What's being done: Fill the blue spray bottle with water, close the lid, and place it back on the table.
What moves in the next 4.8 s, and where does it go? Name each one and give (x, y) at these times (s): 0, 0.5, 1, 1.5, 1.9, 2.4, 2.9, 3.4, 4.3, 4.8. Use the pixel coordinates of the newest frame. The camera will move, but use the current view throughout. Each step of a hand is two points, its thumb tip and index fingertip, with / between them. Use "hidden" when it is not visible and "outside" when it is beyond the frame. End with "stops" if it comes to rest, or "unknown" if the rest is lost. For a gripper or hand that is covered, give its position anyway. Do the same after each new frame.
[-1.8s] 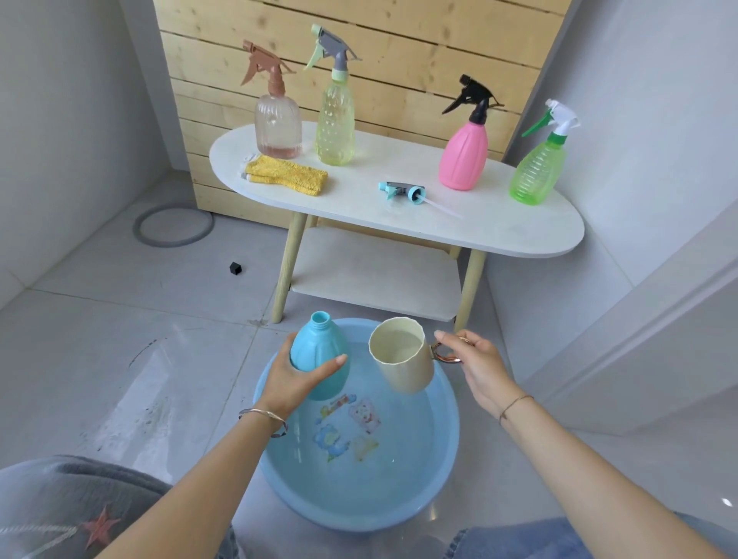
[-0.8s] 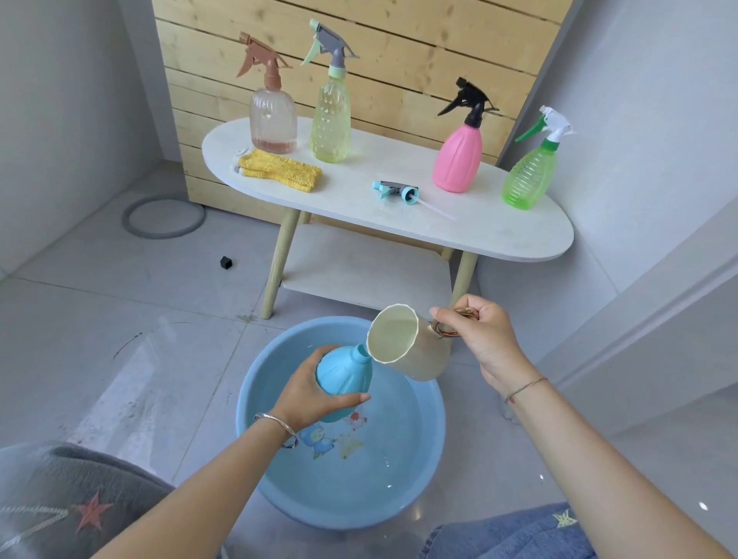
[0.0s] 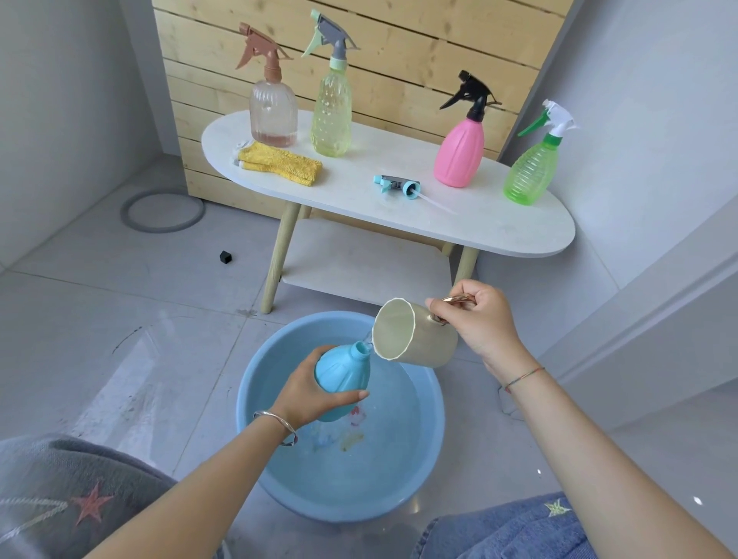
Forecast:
blue spray bottle body: (343, 378) (344, 381) (346, 385) (346, 387) (346, 388) (345, 391) (332, 381) (300, 365) (296, 361) (308, 357)
cream mug with metal ring handle: (414, 333) (415, 333) (411, 334) (407, 335) (400, 334) (397, 330) (402, 330) (383, 417) (361, 416) (385, 343)
left hand: (367, 393)/(345, 351) (367, 397)/(346, 355) (369, 399)/(348, 358) (371, 400)/(348, 359) (370, 401)/(348, 359) (368, 403)/(347, 363) (356, 389)/(332, 357) (324, 366)/(298, 344) (319, 360)/(294, 339) (339, 361)/(307, 334)
right hand: (427, 303)/(453, 316) (425, 301)/(452, 313) (414, 302)/(444, 315) (409, 307)/(440, 316) (401, 313)/(429, 315) (397, 312)/(425, 316) (418, 299)/(446, 316) (386, 393)/(404, 405) (376, 400)/(396, 403) (420, 332)/(431, 343)

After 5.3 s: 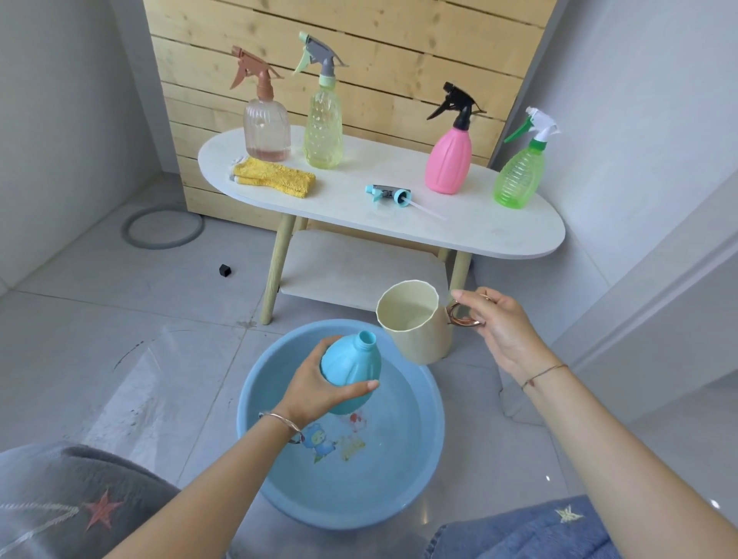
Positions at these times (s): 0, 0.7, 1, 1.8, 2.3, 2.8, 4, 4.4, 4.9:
blue spray bottle body: (351, 370) (347, 372) (346, 376) (347, 384) (347, 387) (347, 389) (342, 387) (317, 374) (308, 372)
cream mug with metal ring handle: (415, 320) (415, 327) (413, 330) (413, 331) (407, 332) (401, 333) (394, 327) (384, 390) (379, 428)
left hand: (375, 383)/(351, 342) (372, 385)/(346, 343) (372, 388)/(346, 346) (370, 395)/(347, 355) (370, 397)/(347, 357) (371, 400)/(348, 361) (367, 394)/(341, 360) (343, 378)/(316, 352) (332, 373)/(306, 349)
right hand: (450, 291)/(481, 308) (435, 290)/(464, 302) (428, 295)/(456, 306) (418, 300)/(447, 310) (410, 302)/(438, 311) (403, 307)/(434, 313) (400, 301)/(428, 311) (389, 366)/(412, 376) (380, 410)/(396, 416)

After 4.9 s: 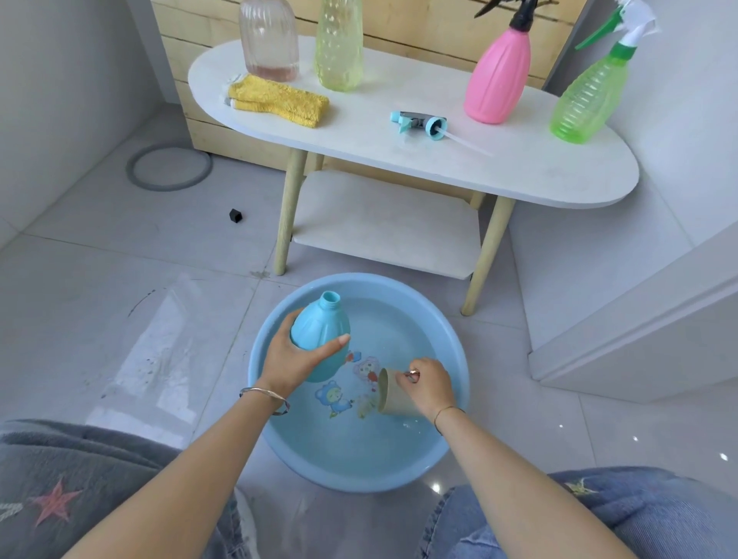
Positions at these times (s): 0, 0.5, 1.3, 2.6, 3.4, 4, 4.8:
blue spray bottle body: (321, 335) (319, 334) (324, 330) (354, 362) (355, 364) stops
cream mug with metal ring handle: (398, 393) (383, 399) (413, 311) (428, 317) (432, 310) (426, 314) (415, 312)
left hand: (347, 338)/(318, 309) (343, 334)/(313, 307) (351, 333)/(322, 302) (380, 374)/(357, 327) (380, 378)/(356, 332) stops
right hand: (400, 374)/(417, 382) (389, 378)/(410, 384) (456, 289)/(466, 300) (455, 277)/(485, 293) (447, 273)/(480, 289) (432, 276)/(472, 291) (417, 283)/(455, 290)

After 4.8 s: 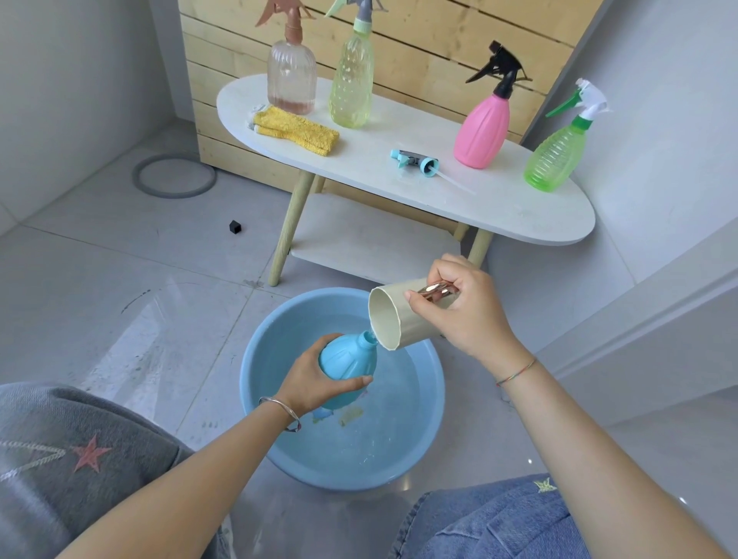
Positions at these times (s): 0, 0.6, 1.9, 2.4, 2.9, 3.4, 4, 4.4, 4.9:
blue spray bottle body: (347, 368) (348, 368) (317, 332) (313, 332) (307, 325) (318, 326) (347, 352) (351, 359) (350, 360)
cream mug with metal ring handle: (406, 313) (400, 313) (386, 400) (370, 403) (367, 362) (405, 310) (421, 310) stops
left hand: (370, 378)/(350, 339) (371, 379)/(351, 340) (340, 335)/(318, 306) (335, 336)/(315, 308) (332, 327)/(305, 300) (344, 331)/(318, 297) (373, 367)/(350, 322) (376, 374)/(354, 327) (376, 373)/(353, 328)
right hand: (409, 290)/(439, 298) (393, 299)/(425, 300) (389, 380)/(409, 386) (371, 382)/(393, 387) (394, 349)/(411, 360) (444, 294)/(470, 310) (452, 280)/(482, 294) (437, 283)/(475, 297) (428, 281)/(465, 291)

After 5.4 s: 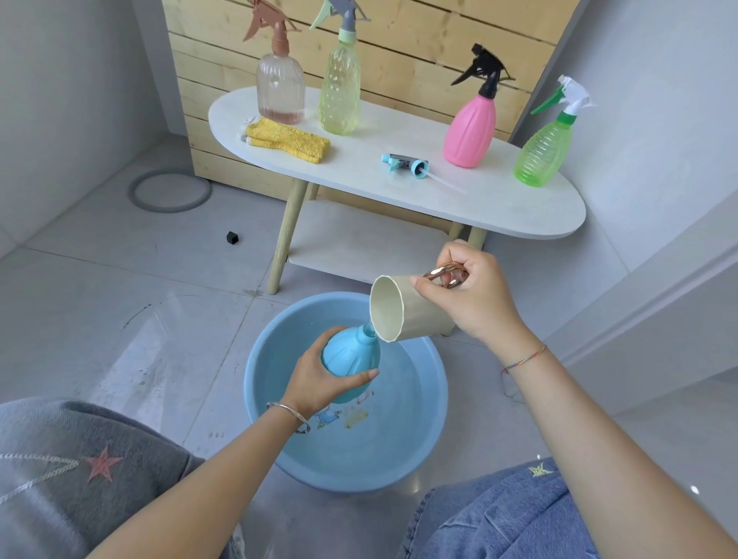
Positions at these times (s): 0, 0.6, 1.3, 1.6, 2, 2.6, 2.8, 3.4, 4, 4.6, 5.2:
blue spray bottle body: (351, 361) (350, 360) (348, 360) (346, 355) (338, 346) (319, 342) (319, 341) (342, 231) (400, 135) (412, 127) (368, 127)
cream mug with metal ring handle: (409, 308) (402, 304) (400, 301) (414, 296) (422, 316) (416, 315) (422, 318) (500, 199) (587, 94) (551, 110) (539, 8)
left hand: (376, 373)/(352, 331) (375, 370)/(350, 331) (374, 368)/(351, 329) (372, 363)/(349, 326) (363, 353)/(339, 318) (344, 344)/(319, 312) (350, 342)/(320, 311) (373, 234)/(345, 203) (433, 123)/(398, 117) (441, 115)/(409, 109) (393, 115)/(367, 108)
right hand: (413, 279)/(447, 284) (405, 280)/(440, 282) (404, 277)/(438, 280) (438, 265)/(467, 272) (427, 291)/(458, 297) (412, 308)/(436, 309) (415, 307)/(441, 310) (498, 234)/(522, 254) (563, 169)/(574, 184) (535, 177)/(532, 192) (421, 140)/(426, 146)

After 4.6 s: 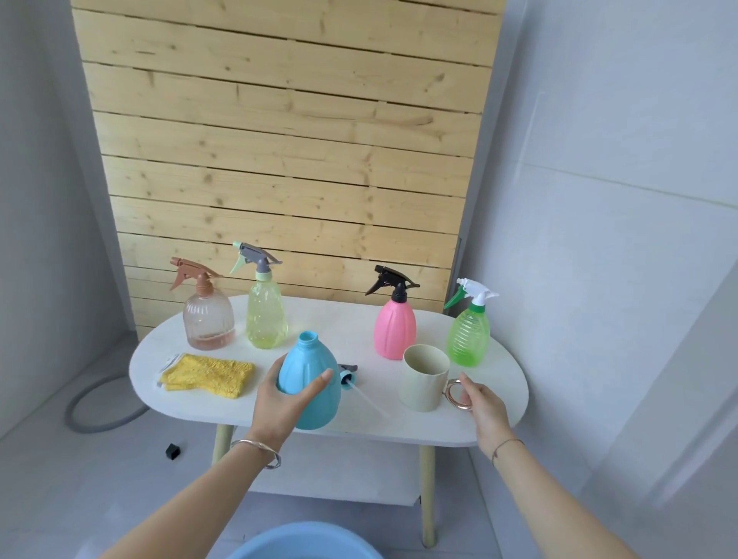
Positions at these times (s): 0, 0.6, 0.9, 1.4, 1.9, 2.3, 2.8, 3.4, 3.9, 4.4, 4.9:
blue spray bottle body: (309, 382) (273, 374) (272, 378) (313, 377) (326, 379) stops
cream mug with metal ring handle: (423, 377) (348, 356) stops
blue and gray spray head with tube: (346, 375) (346, 375) (336, 371) (361, 242) (348, 267) (329, 321) (323, 319) (332, 317) (336, 320) (332, 330) (324, 319)
left hand: (329, 376)/(310, 353) (292, 365)/(276, 349) (290, 370)/(274, 349) (329, 375)/(311, 355) (342, 379)/(319, 356) (342, 378)/(318, 356) (344, 375)/(318, 356) (343, 375)/(318, 355) (343, 375)/(317, 354) (345, 375)/(319, 355) (336, 374)/(330, 351)
right hand: (460, 375)/(461, 392) (339, 359)/(348, 359) (340, 375)/(354, 379) (353, 259)/(349, 261) (339, 280)/(341, 274) (321, 334)/(321, 324) (313, 341)/(329, 330) (325, 351)/(329, 331) (344, 291)/(340, 292) (351, 321)/(341, 311) (315, 342)/(329, 329)

